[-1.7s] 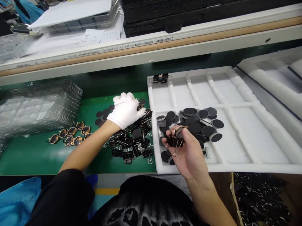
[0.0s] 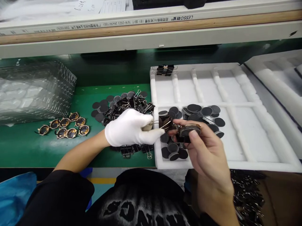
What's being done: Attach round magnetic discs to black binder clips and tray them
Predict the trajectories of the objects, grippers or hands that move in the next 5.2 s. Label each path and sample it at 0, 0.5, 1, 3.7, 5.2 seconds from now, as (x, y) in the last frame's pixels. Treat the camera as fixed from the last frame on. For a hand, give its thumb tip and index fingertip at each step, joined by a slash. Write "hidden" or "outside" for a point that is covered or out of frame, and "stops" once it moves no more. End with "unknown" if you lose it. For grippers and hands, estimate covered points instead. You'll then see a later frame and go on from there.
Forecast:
rose-gold watch case with black discs: (190, 132) (189, 139) (185, 140) (165, 74) (165, 74)
black binder clip: (182, 138) (204, 137) (199, 140) hidden hidden
black binder clip: (165, 123) (174, 141) (172, 141) hidden hidden
rose-gold watch case: (84, 130) (84, 130) (84, 130) (92, 131) (161, 132)
left hand: (161, 131)/(140, 130) (168, 148)/(147, 144) (165, 150)/(147, 144) (99, 132)/(90, 129) (148, 116)/(141, 117)
right hand: (186, 130)/(181, 124) (186, 146)/(182, 142) (181, 148)/(179, 143) unknown

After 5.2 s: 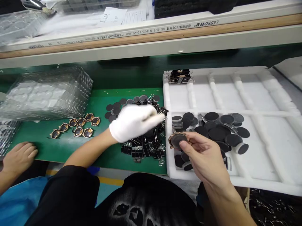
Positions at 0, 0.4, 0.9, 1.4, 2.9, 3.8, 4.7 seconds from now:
rose-gold watch case: (177, 139) (181, 137) (179, 140) (192, 128) (196, 139) (190, 142) (189, 138)
round black disc: (178, 141) (180, 139) (183, 143) (197, 130) (186, 140) (191, 144) (192, 139)
black binder clip: hidden hidden (175, 129) (172, 131) (185, 148) (182, 135) hidden
black binder clip: hidden hidden hidden hidden hidden (160, 115) (174, 134)
left hand: (163, 121)/(154, 121) (153, 109)/(144, 119) (169, 148)/(144, 138) (164, 139)/(146, 138) (167, 104)/(158, 110) (163, 122)/(155, 122) (167, 138)/(149, 136)
right hand: (176, 141)/(176, 136) (180, 138)/(178, 133) (181, 142)/(181, 136) (194, 130)/(192, 126) (185, 138)/(183, 130) (187, 142)/(185, 137) (188, 140)/(186, 134)

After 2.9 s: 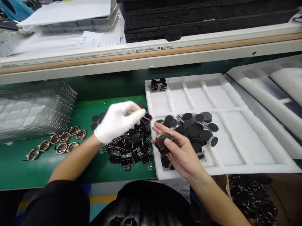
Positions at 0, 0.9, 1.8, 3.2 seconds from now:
rose-gold watch case: (163, 140) (168, 143) (169, 139) (168, 94)
round black disc: (164, 141) (169, 145) (170, 140) hidden
black binder clip: (164, 149) (161, 138) hidden hidden
black binder clip: hidden (143, 122) (155, 137) hidden
left hand: (145, 112)/(139, 118) (145, 128)/(140, 128) (149, 142)/(133, 143) (164, 95)/(160, 95)
right hand: (163, 140)/(161, 133) (166, 144)/(164, 139) (166, 141)/(164, 136) (178, 119)/(182, 103)

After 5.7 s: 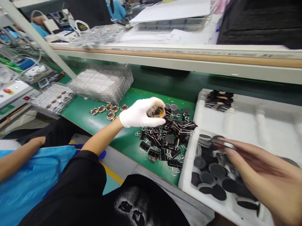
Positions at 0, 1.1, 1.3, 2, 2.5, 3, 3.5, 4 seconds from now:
rose-gold watch case: (158, 112) (231, 131) (229, 131) (215, 141) (236, 134) (260, 126) (242, 129) (260, 131)
round black disc: (223, 144) (226, 136) (224, 136) (211, 145) (229, 141) (249, 131) (234, 134) hidden
black binder clip: hidden hidden hidden hidden (217, 128) (218, 133) (221, 136) (247, 145)
left hand: (163, 120)/(163, 108) (185, 117)/(178, 116) (170, 132)/(175, 119) (214, 129)/(201, 129) (214, 140)/(188, 132) (202, 137)/(187, 132) (213, 145)/(190, 140) (173, 111)/(173, 108)
right hand: (225, 150)/(225, 143) (226, 132)/(220, 134) (224, 133)/(218, 134) (210, 144)/(205, 139) (230, 137)/(221, 136) (252, 131)/(248, 129) (235, 131)/(228, 129) (254, 128)/(252, 135)

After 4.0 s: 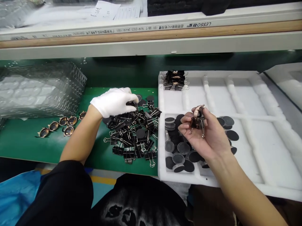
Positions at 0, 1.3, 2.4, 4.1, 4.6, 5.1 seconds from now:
rose-gold watch case: (199, 113) (184, 131) (191, 134) (176, 92) stops
round black disc: hidden (186, 132) (193, 135) hidden hidden hidden
black binder clip: (197, 122) (176, 120) hidden hidden hidden hidden
black binder clip: (132, 104) hidden (177, 135) hidden hidden hidden
rose-gold watch case: (80, 133) (80, 133) (80, 133) hidden (76, 135) (92, 129)
left hand: (135, 107)/(136, 102) (168, 128)/(165, 121) (168, 135)/(151, 136) (154, 95)/(148, 88) (80, 139)/(77, 126) (100, 134)/(92, 125)
right hand: (199, 105)/(199, 113) (180, 128)/(176, 128) (183, 139)/(180, 131) (183, 125)/(180, 121) unknown

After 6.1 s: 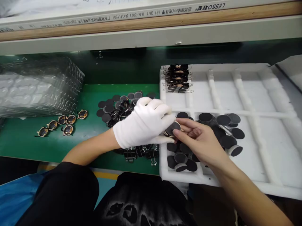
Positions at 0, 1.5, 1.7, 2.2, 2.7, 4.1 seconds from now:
rose-gold watch case: (173, 129) (177, 139) (188, 131) (186, 133) (188, 134) (197, 126)
round black disc: (173, 129) (177, 141) (190, 134) (187, 136) (188, 137) (198, 126)
black binder clip: hidden hidden (179, 122) (182, 121) (182, 118) (184, 127)
left hand: (174, 137)/(168, 119) (172, 130)/(166, 126) (178, 139)/(157, 128) (176, 131)/(158, 128) (180, 125)/(159, 128) (178, 132)/(157, 136)
right hand: (171, 130)/(169, 120) (176, 139)/(176, 134) (189, 133)/(188, 128) (184, 136)/(187, 130) (180, 135)/(185, 131) (191, 126)/(195, 116)

